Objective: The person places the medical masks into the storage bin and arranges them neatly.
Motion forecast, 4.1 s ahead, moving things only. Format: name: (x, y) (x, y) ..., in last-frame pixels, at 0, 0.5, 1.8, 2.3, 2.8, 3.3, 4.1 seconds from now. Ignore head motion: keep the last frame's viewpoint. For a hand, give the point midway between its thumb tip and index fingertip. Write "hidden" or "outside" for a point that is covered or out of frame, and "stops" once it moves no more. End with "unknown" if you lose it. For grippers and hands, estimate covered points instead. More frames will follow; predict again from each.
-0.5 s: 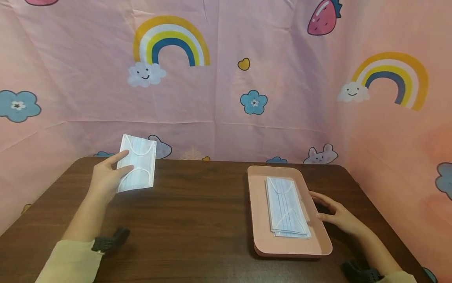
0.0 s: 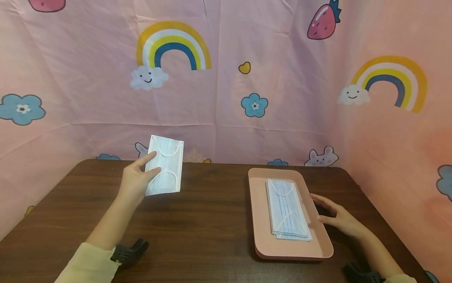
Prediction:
light blue medical mask: (165, 166) (195, 175) (264, 193) (282, 198) (287, 203) (288, 204) (287, 208)
left hand: (151, 160) (182, 170) (251, 185) (268, 191) (275, 194) (276, 194) (276, 203)

